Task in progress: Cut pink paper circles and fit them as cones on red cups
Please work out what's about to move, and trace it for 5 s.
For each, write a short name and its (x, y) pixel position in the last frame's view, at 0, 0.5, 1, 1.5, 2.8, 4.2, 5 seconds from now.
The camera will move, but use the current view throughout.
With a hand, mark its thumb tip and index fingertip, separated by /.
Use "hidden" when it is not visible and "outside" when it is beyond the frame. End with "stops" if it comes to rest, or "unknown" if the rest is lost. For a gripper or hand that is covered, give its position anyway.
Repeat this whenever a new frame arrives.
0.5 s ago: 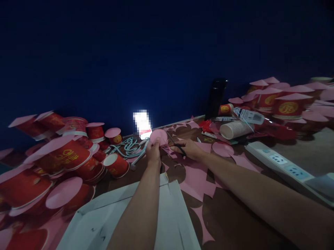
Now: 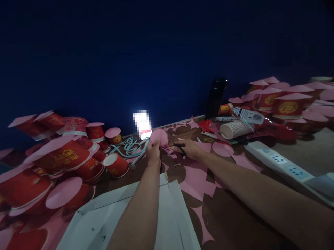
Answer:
black-handled scissors: (175, 144) (175, 144) (175, 144) (175, 144) (174, 145) (180, 138) (174, 144)
right hand: (171, 149)/(169, 146) (171, 148)/(170, 147) (171, 148)/(170, 147) (171, 149)/(170, 147) (171, 150)/(169, 148) (175, 139)/(175, 139) (169, 149)/(169, 146)

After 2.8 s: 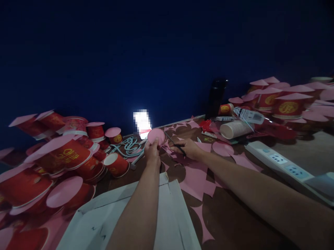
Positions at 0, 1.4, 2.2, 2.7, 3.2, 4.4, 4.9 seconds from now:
black-handled scissors: (174, 144) (180, 138) (174, 143) stops
right hand: (171, 149)/(169, 147) (175, 139)/(175, 139) (170, 149)/(169, 146) (169, 149)/(169, 149) (169, 149)/(171, 149) (171, 148)/(169, 146) (170, 148)/(169, 145)

